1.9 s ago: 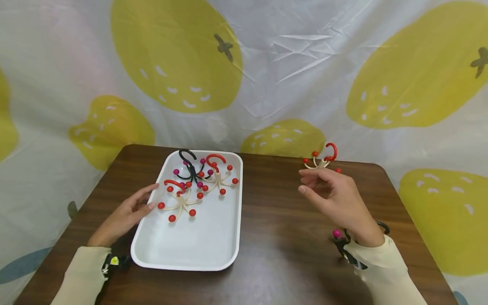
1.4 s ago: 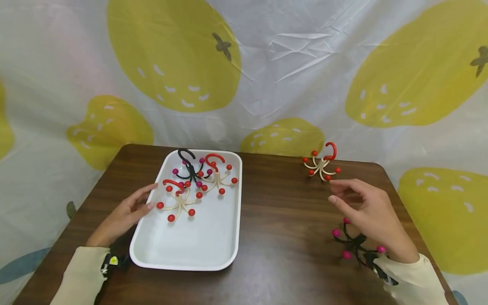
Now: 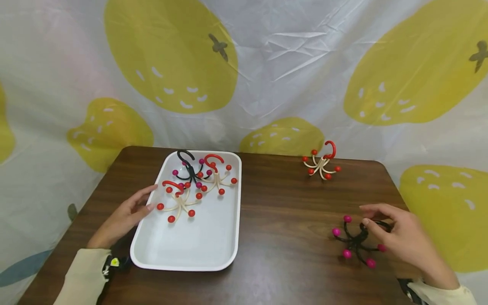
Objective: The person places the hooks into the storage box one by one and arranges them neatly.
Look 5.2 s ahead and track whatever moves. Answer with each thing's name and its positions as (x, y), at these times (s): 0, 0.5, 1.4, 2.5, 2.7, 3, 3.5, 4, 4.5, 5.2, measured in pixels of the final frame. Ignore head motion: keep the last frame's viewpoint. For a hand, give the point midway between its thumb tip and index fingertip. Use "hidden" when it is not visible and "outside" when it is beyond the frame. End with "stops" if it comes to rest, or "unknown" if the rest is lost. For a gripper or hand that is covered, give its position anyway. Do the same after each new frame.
black multi-arm hook with pink balls: (358, 239) (359, 238) (337, 218) (307, 206) (307, 205) (305, 206) (297, 205) (283, 199) (266, 193) (247, 192)
right hand: (355, 212) (358, 215) (340, 197) (308, 186) (307, 186) (305, 186) (297, 185) (283, 180) (266, 172) (244, 170)

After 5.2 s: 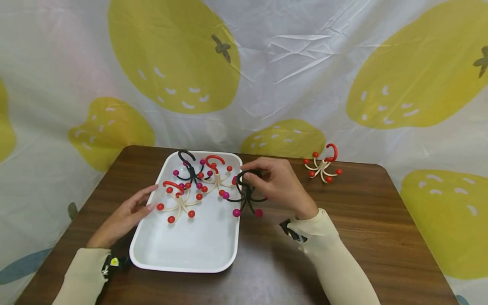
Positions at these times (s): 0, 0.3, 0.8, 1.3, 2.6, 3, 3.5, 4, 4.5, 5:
black multi-arm hook with pink balls: (248, 194) (240, 193) (227, 193) (215, 196) (213, 204) stops
right hand: (245, 172) (238, 171) (223, 171) (213, 174) (208, 185) (209, 186) (213, 183) (223, 176) (242, 169) (258, 165)

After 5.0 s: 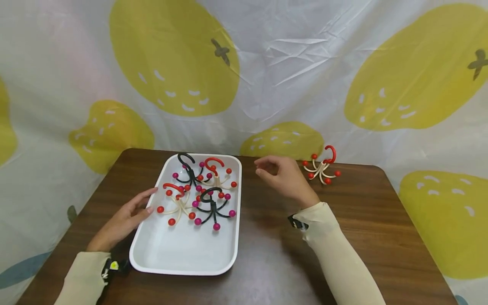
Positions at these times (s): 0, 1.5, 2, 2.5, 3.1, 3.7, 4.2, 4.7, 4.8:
cream multi-arm hook with red balls: (321, 167) (321, 167) (322, 167) (321, 166) (321, 168) (320, 170) (315, 169) (309, 167) (307, 168)
right hand: (258, 167) (316, 149) (326, 150) (328, 150) (328, 152) (328, 152) (325, 151) (320, 148) (318, 148)

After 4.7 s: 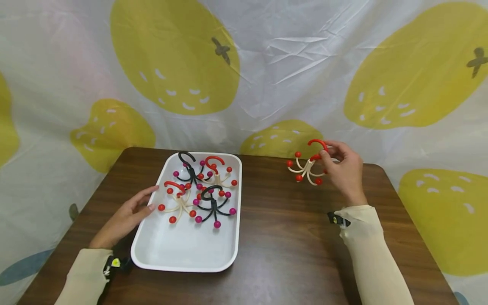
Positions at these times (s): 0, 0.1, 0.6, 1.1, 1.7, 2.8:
cream multi-arm hook with red balls: (309, 165) (307, 166) (296, 169) (282, 177) (263, 189) (214, 215)
right hand: (320, 147) (318, 147) (308, 149) (291, 156) (272, 167) (218, 190)

